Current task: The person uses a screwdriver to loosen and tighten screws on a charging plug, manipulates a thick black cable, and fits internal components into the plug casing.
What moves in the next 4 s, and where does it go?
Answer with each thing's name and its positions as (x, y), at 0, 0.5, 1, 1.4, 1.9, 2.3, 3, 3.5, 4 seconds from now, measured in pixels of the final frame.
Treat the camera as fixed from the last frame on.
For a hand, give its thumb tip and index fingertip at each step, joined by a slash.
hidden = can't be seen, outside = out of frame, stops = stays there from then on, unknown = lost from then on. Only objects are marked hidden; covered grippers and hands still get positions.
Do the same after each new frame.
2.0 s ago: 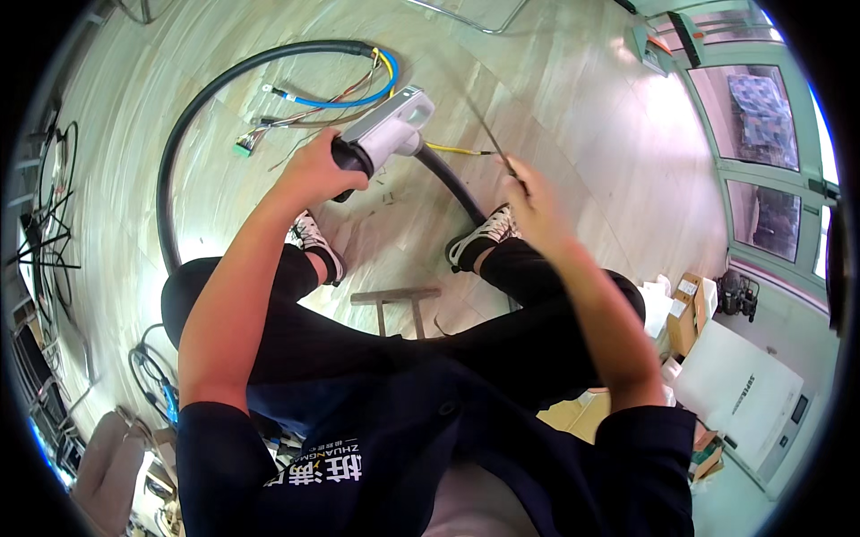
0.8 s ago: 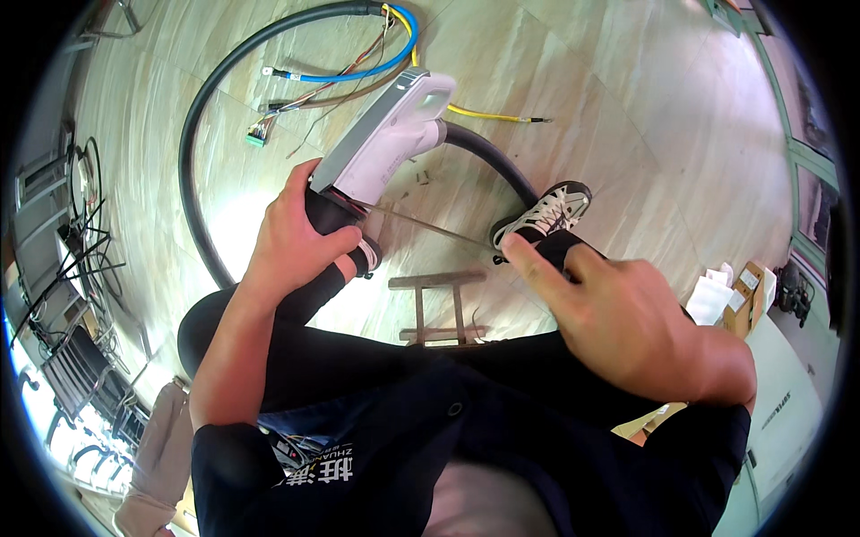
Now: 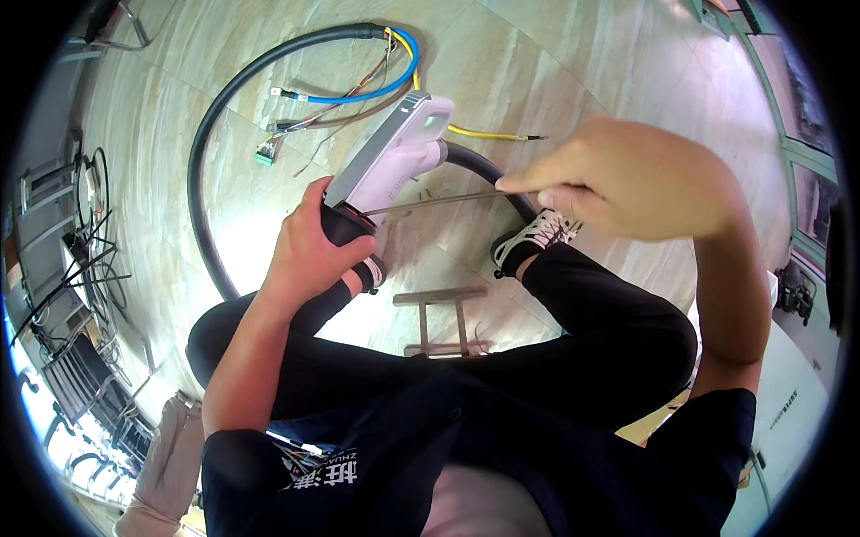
long screwdriver with black handle: (484, 195) (487, 168) (487, 197) (485, 204) (482, 252) (481, 263) (488, 265) (501, 245) (465, 252)
right hand: (558, 191)/(533, 187) (543, 156)/(518, 155) (551, 193)/(518, 184) (543, 199)/(512, 199) (550, 261)/(508, 243) (560, 269)/(520, 254) (565, 251)/(519, 239) (569, 244)/(537, 240) (484, 244)/(479, 245)

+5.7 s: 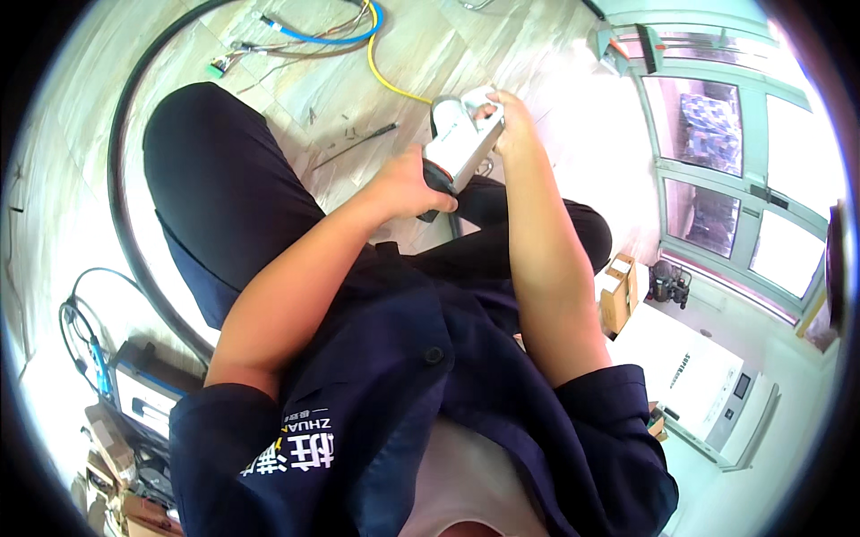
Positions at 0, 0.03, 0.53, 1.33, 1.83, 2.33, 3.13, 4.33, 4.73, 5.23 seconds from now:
white and grey charging plug with black cable: (461, 145) (477, 145) (517, 175) (469, 151) (456, 145) (448, 144) (445, 144) (426, 145) (422, 134) (427, 121)
left hand: (454, 207)/(427, 160) (459, 207)/(436, 159) (480, 230)/(478, 178) (469, 210)/(442, 167) (454, 200)/(421, 168) (438, 201)/(413, 169) (437, 196)/(411, 163) (419, 199)/(402, 175) (427, 188)/(404, 170) (436, 166)/(414, 154)
right hand: (493, 94)/(491, 97) (506, 99)/(504, 100) (560, 128)/(542, 136) (487, 88)/(483, 104) (480, 91)/(479, 93) (478, 90)/(473, 95) (467, 87)/(463, 92) (454, 90)/(448, 96) (454, 78)/(445, 82) (451, 113)/(430, 116)

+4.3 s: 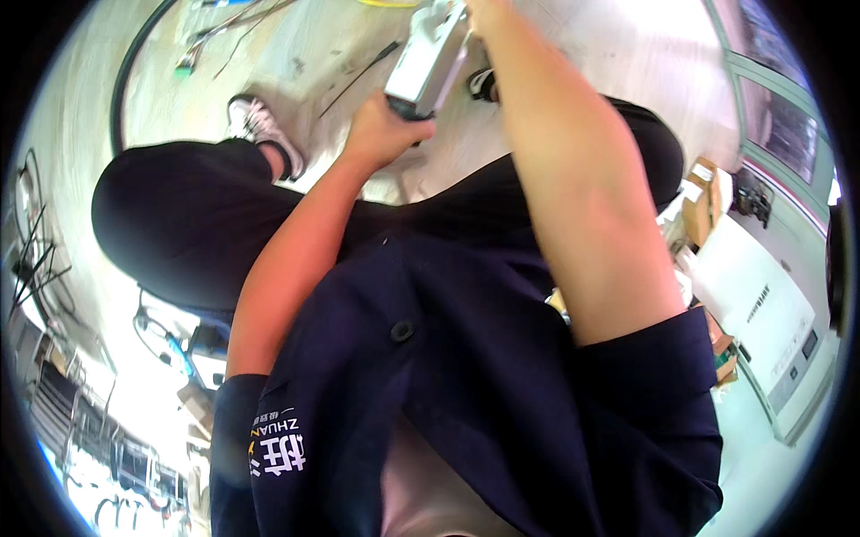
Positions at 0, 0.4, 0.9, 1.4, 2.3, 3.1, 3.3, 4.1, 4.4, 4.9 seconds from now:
white and grey charging plug with black cable: (429, 60) (417, 50) (408, 35) (386, 23) (362, 6) (345, 22) (345, 23) (354, 30) (352, 26) (336, 33)
left hand: (429, 129)/(405, 103) (430, 116)/(402, 98) (430, 88)/(406, 78) (375, 53)/(344, 60) (360, 87)/(299, 61) (341, 110)/(297, 94) (344, 109)/(302, 96) (373, 99)/(320, 91) (362, 98)/(314, 90) (340, 119)/(294, 97)
right hand: outside outside (438, 17)/(418, 27) (414, 30)/(355, 31) (351, 26)/(318, 34) (326, 42)/(309, 51) (326, 45)/(311, 53) (341, 44)/(327, 53) (337, 44)/(323, 49) (327, 45)/(310, 50)

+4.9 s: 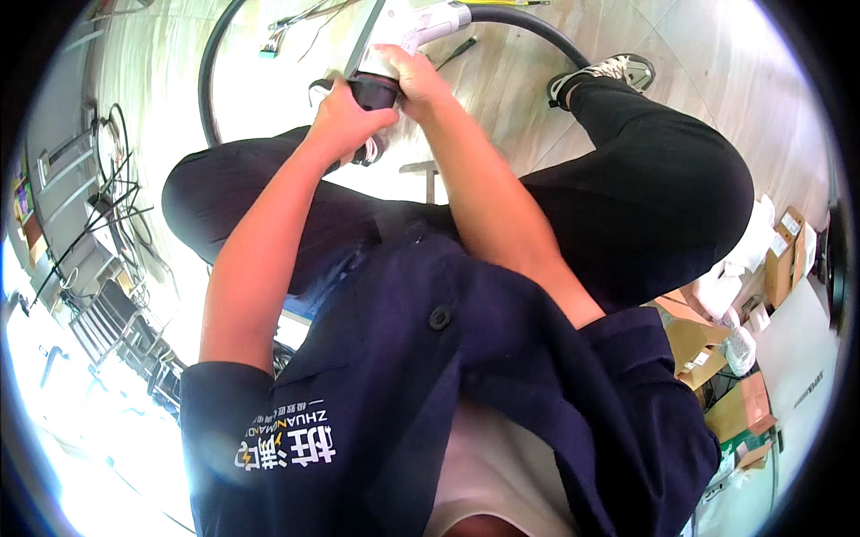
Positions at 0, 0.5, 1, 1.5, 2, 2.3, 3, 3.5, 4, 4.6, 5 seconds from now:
white and grey charging plug with black cable: (392, 34) (390, 56) (385, 51) (383, 60) (376, 55) (388, 59) (386, 58) (384, 54) (388, 50) (383, 53) (390, 51)
left hand: (395, 118)/(357, 92) (410, 115)/(371, 104) (396, 131)/(373, 113) (402, 126)/(382, 112) (392, 128)/(371, 110) (409, 125)/(384, 109) (409, 121)/(377, 105) (408, 121)/(390, 110) (411, 117)/(377, 100) (401, 122)/(368, 107) (413, 123)/(387, 114)
right hand: (381, 47)/(370, 49) (381, 53)/(375, 58) (372, 64)/(367, 67) (369, 71)/(373, 77) (363, 63)/(367, 70) (373, 66)/(374, 70) (376, 62)/(379, 70) (377, 62)/(376, 69) (382, 56)/(381, 60) (377, 60)/(379, 67) (377, 64)/(374, 69)

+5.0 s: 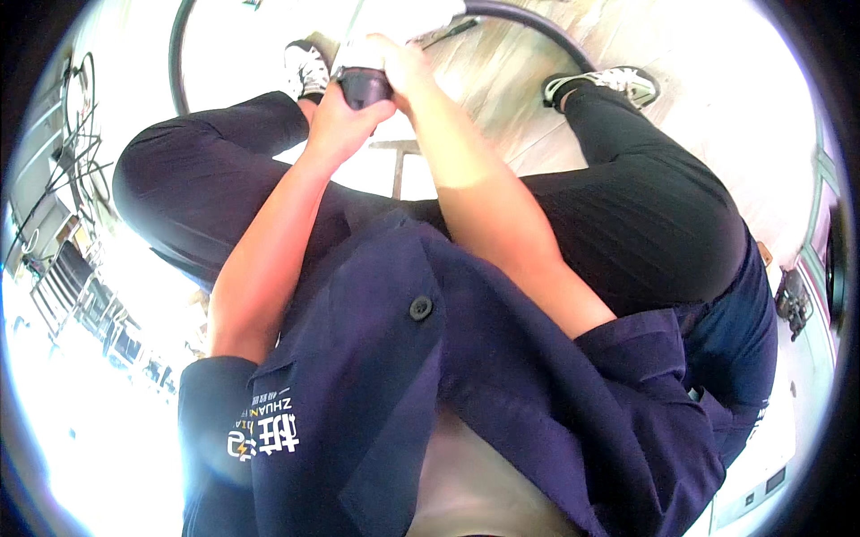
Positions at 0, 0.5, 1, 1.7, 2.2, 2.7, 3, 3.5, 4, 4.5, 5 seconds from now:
white and grey charging plug with black cable: (379, 26) (388, 20) (393, 27) (447, 20) (554, 59) (570, 74) (583, 85) (566, 55) (523, 25) (564, 35) (552, 41)
left hand: (391, 108)/(364, 93) (396, 103)/(376, 88) (419, 97)/(413, 89) (450, 105)/(435, 81) (521, 145)/(539, 127) (516, 163)/(532, 128) (522, 165)/(545, 117) (541, 132)/(550, 107) (504, 95)/(517, 84) (538, 107)/(534, 87) (527, 108)/(512, 81)
right hand: (362, 39)/(358, 43) (381, 35)/(369, 39) outside outside outside outside (659, 24)/(656, 31) outside outside outside outside

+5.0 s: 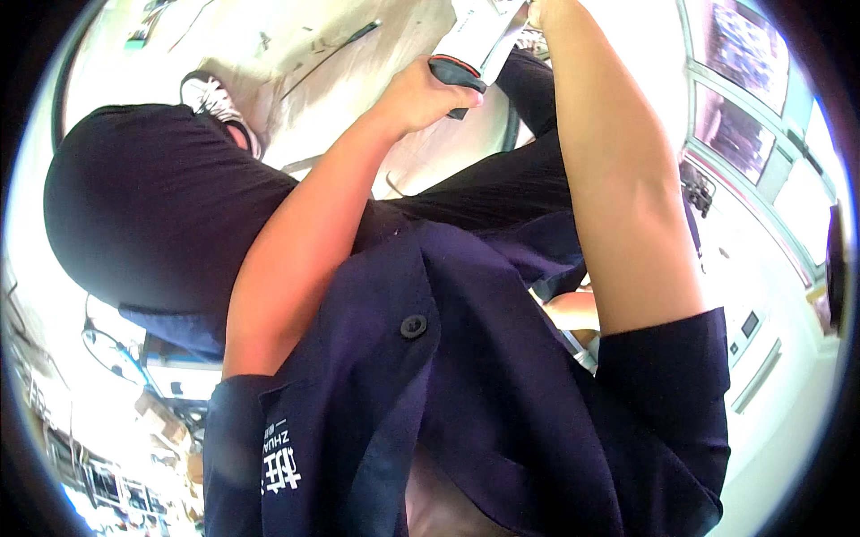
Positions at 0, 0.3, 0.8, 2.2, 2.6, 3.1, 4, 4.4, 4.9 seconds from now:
white and grey charging plug with black cable: (478, 40) (467, 50) (462, 51) (446, 46) (447, 19) outside (412, 1) (419, 8) (429, 9)
left hand: (473, 104)/(443, 80) (472, 111)/(445, 82) (456, 111)/(433, 81) (443, 104)/(427, 79) (448, 66)/(432, 58) (413, 35)/(398, 31) (416, 50)/(362, 25) (425, 54)/(378, 19) (440, 50)/(376, 24)
right hand: outside outside outside outside (453, 37)/(444, 69) (450, 40)/(429, 50) (413, 11)/(377, 15) (413, 20)/(383, 19) (443, 9)/(404, 12)

